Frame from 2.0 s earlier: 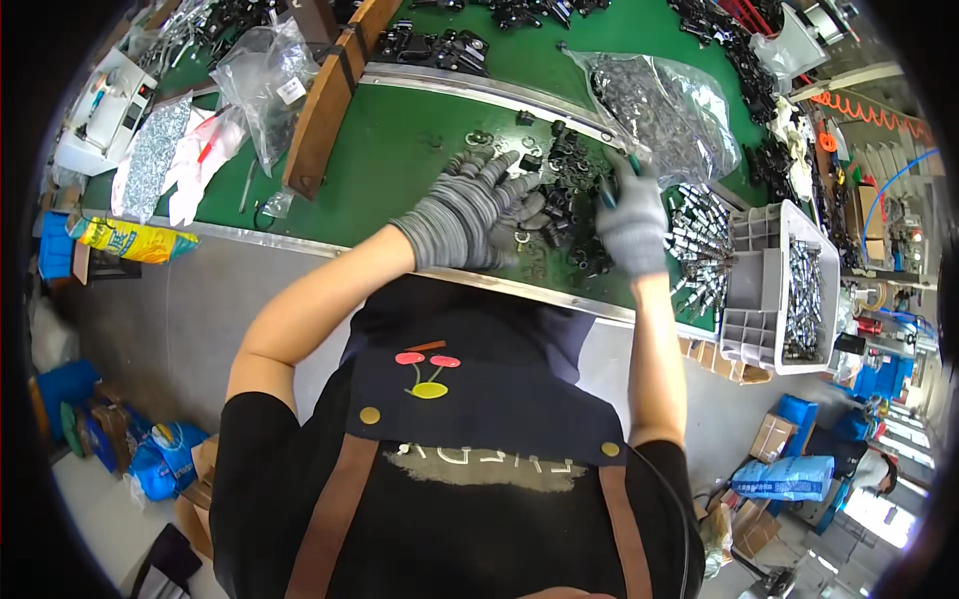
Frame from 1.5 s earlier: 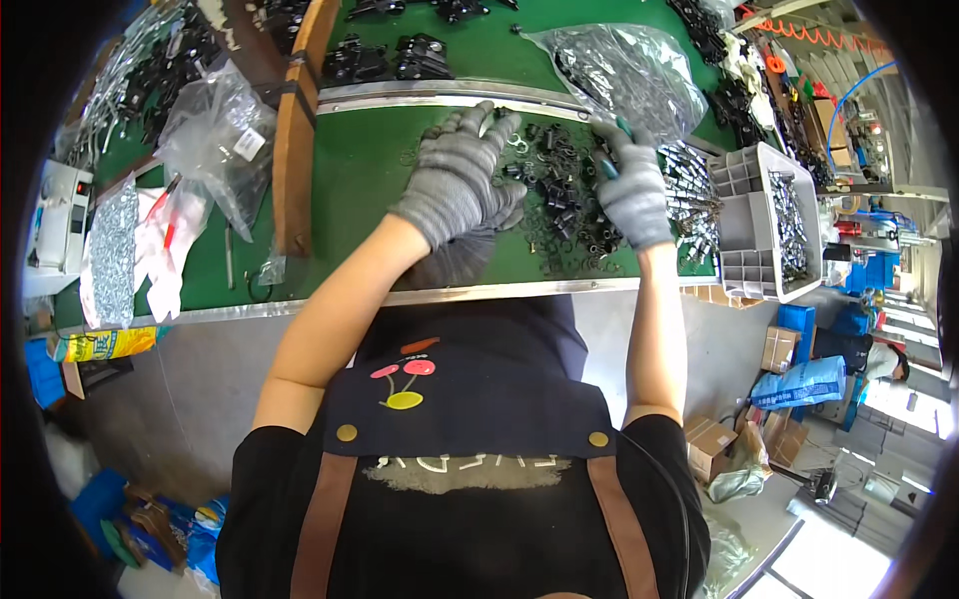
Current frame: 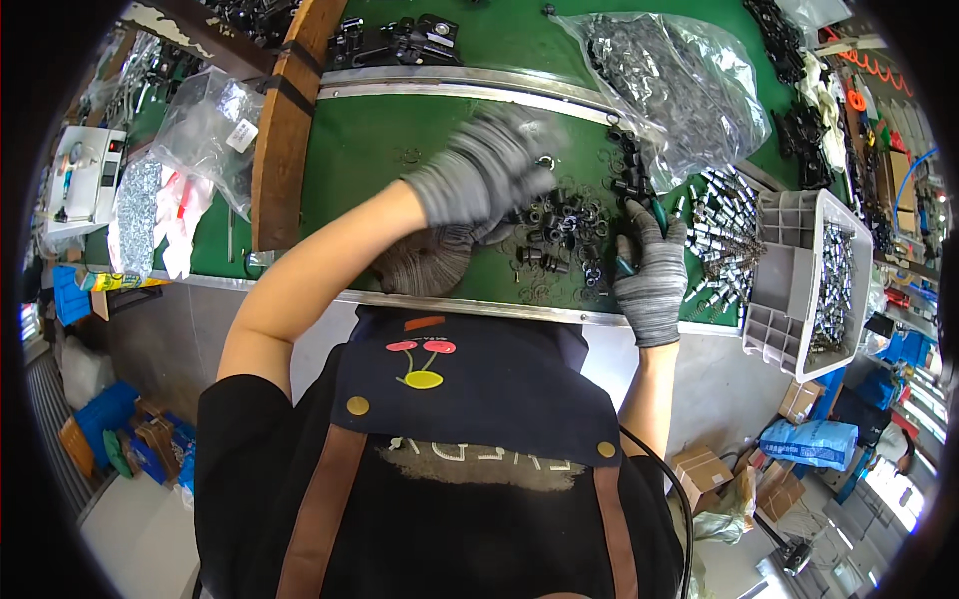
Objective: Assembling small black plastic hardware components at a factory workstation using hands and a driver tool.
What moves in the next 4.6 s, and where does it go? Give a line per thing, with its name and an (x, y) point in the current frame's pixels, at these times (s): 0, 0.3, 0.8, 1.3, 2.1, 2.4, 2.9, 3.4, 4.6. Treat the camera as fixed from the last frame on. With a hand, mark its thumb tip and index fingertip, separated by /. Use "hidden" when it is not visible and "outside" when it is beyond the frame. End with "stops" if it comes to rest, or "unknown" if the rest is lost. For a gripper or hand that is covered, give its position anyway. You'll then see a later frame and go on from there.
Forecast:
green-handled circlip pliers: (640, 243) (629, 237) (594, 165) (650, 184) (622, 212) (447, 259) (659, 298) (632, 282) (623, 297)
black brake cylinder housing: (427, 40) (427, 40) (474, 57) (383, 187) (426, 276) (425, 280) (432, 280) (423, 270) (417, 272)
silver piston with spring: hidden hidden hidden hidden (567, 185) (406, 252) (427, 249) (406, 241) (409, 245)
left hand: (553, 199)/(576, 159) (531, 200)/(531, 143) (475, 71)/(467, 32) (336, 139)/(396, 135) (407, 208)/(457, 220) (411, 199)/(446, 224) (429, 219)/(444, 225) (399, 205)/(432, 213) (393, 207)/(443, 214)
right hand: (631, 241)/(636, 207) (618, 239)/(622, 201) (556, 147)/(579, 110) (621, 181)/(631, 170) (573, 180)/(580, 157) (416, 261)/(422, 211) (670, 348)/(732, 246) (637, 313)/(643, 238) (638, 313)/(683, 247)

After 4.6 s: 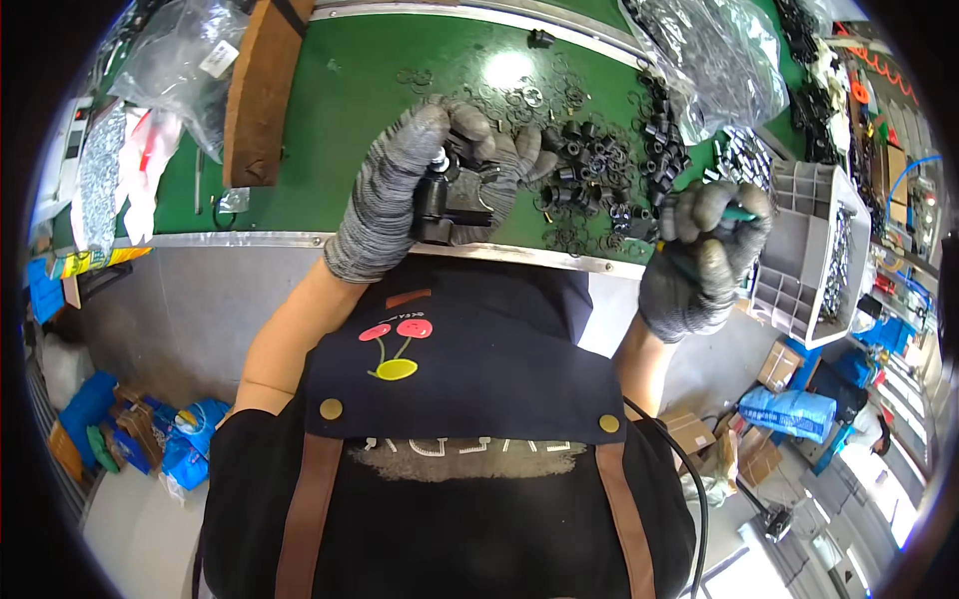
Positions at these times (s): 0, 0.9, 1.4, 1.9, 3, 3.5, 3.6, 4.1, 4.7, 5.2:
green-handled circlip pliers: (695, 240) (673, 247) (690, 244) (482, 136) (547, 86) (674, 44) (662, 53) (592, 115) (557, 167) (475, 202)
black brake cylinder housing: (450, 195) (454, 197) (461, 203) (460, 217) (441, 223) (458, 203) (460, 209) (446, 204) (463, 204) (478, 218)
silver piston with spring: (437, 162) (439, 162) (453, 167) (481, 176) hidden (458, 173) (461, 182) (446, 177) (464, 184) hidden
left hand: (425, 109)/(481, 128) (430, 112)/(478, 134) (443, 118)/(491, 126) (466, 153)/(499, 114) (438, 119)/(467, 104) (439, 139)/(497, 113) (430, 141)/(500, 121) (364, 139)/(490, 122) (407, 144)/(514, 130) (490, 149)/(508, 138)
right hand: (716, 258)/(756, 194) (682, 258)/(714, 214) (740, 259)/(755, 207) (693, 40)/outside (437, 30)/outside (648, 25)/(666, 30) (649, 59)/(669, 63) (558, 108)/(567, 82) (576, 202)/(734, 29) (529, 397)/(719, 247)

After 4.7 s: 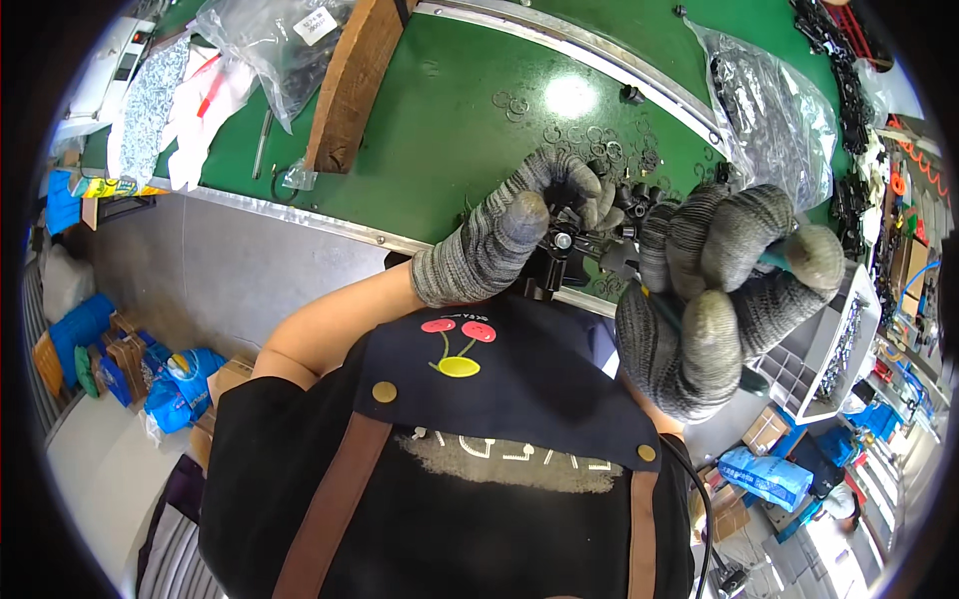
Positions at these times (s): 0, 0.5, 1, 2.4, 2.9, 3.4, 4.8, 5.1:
green-handled circlip pliers: (682, 288) (630, 309) (643, 297) (597, 213) (623, 200) (605, 219) (604, 236) (681, 228)
black brake cylinder housing: (557, 258) (561, 269) (554, 243) (537, 260) (537, 245) (548, 252) (527, 235) (280, 56)
silver piston with spring: (562, 240) hidden hidden hidden (538, 213) hidden hidden hidden
left hand: (536, 201)/(606, 192) (592, 213)/(601, 200) (586, 244)/(597, 201) (565, 202)/(573, 185) (553, 182)/(561, 170) (569, 199)/(581, 178) (544, 180)/(547, 155) outside
right hand: (689, 319)/(831, 220) (634, 452)/(776, 395) (641, 302)/(748, 220) (583, 220)/(568, 167) (574, 202)/(581, 158) (578, 241)/(587, 191) (567, 207)/(569, 161) (645, 196)/(658, 162)

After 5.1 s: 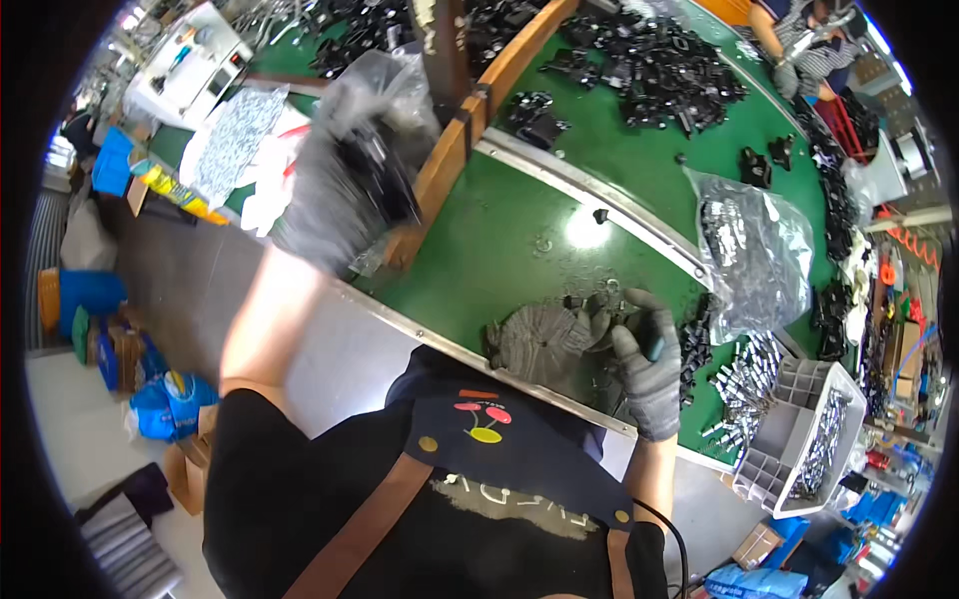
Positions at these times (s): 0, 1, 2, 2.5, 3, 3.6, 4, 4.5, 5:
green-handled circlip pliers: (652, 341) (582, 272) (630, 315) (652, 327) (681, 345) (625, 352) (675, 353) (693, 352) (697, 293)
black brake cylinder housing: (539, 129) (518, 302) (512, 319) (556, 346) (560, 348) (530, 337) (563, 353) (557, 342) (552, 337)
silver piston with spring: hidden hidden hidden hidden (642, 325) (578, 328) (608, 339) hidden hidden
left hand: (333, 85)/(393, 99) (543, 226)/(568, 244) (507, 246)/(539, 288) (551, 280)/(583, 326) (548, 279)/(584, 330) (519, 266)/(548, 288) (556, 287)/(587, 316) (575, 334)/(585, 323) (572, 323)/(576, 312)
right hand: (624, 318)/(637, 291) (568, 279)/(571, 240) (615, 303)/(627, 283) (744, 329)/(757, 333) (632, 330)/(646, 307) (587, 337)/(603, 315) (617, 351)/(633, 329) (641, 401)/(750, 277) (693, 288)/(744, 247)

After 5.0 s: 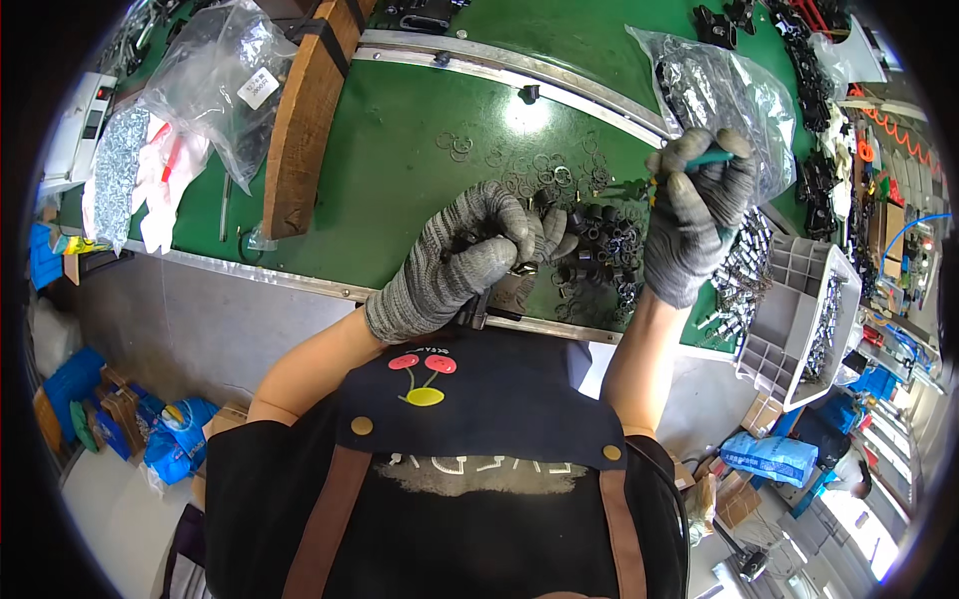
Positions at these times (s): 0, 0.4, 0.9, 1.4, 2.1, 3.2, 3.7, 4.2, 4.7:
green-handled circlip pliers: (682, 186) (671, 213) (664, 213) (660, 208) (619, 312) (610, 326) (614, 318) (614, 333) (598, 318)
black brake cylinder housing: (491, 277) (495, 277) (490, 277) (489, 281) (502, 293) (502, 296) (493, 290) (501, 292) (503, 285)
left hand: (516, 253)/(520, 232) (511, 259)/(520, 237) (503, 246)/(518, 229) (504, 243)/(523, 230) (521, 248)/(530, 218) (516, 255)/(527, 220) (504, 244)/(522, 210) stops
right hand: (677, 180)/(737, 125) (669, 182)/(732, 180) (655, 179)/(711, 180) (663, 178)/(709, 173) (697, 343)/(742, 159) (607, 392)/(687, 247) (674, 457)/(760, 299) (647, 448)/(764, 249) (644, 423)/(726, 287)

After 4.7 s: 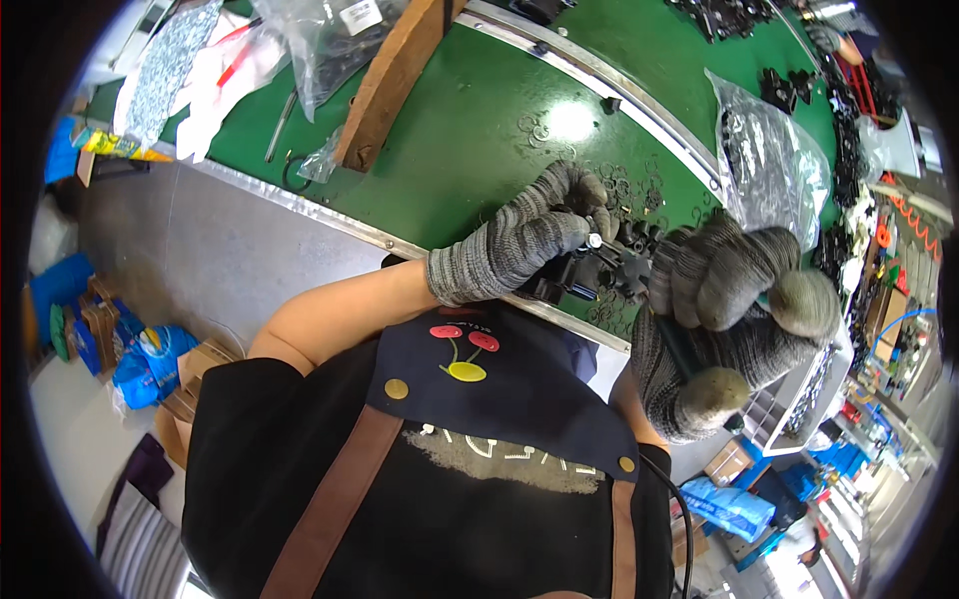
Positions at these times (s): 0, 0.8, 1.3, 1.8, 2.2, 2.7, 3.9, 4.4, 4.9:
green-handled circlip pliers: (686, 307) (656, 298) (674, 248) (687, 176) (642, 251) (677, 279) (691, 166) outside (575, 8)
black brake cylinder housing: (542, 7) (542, 7) (542, 7) (542, 7) (542, 7) (542, 7) (542, 7) outside (576, 23)
silver piston with spring: (593, 240) (588, 260) (578, 253) (566, 245) hidden hidden hidden hidden hidden
left hand: (589, 230)/(605, 203) (593, 246)/(609, 218) (592, 249)/(597, 216) (570, 214)/(592, 196) (582, 232)/(592, 183) (580, 239)/(598, 187) unknown
right hand: (709, 403)/(787, 301) (733, 319)/(726, 255) (667, 303)/(724, 157) (624, 160)/(623, 157) (596, 213)/(622, 183) (691, 229)/(766, 193) (655, 149)/(661, 129) outside (570, 17)/outside

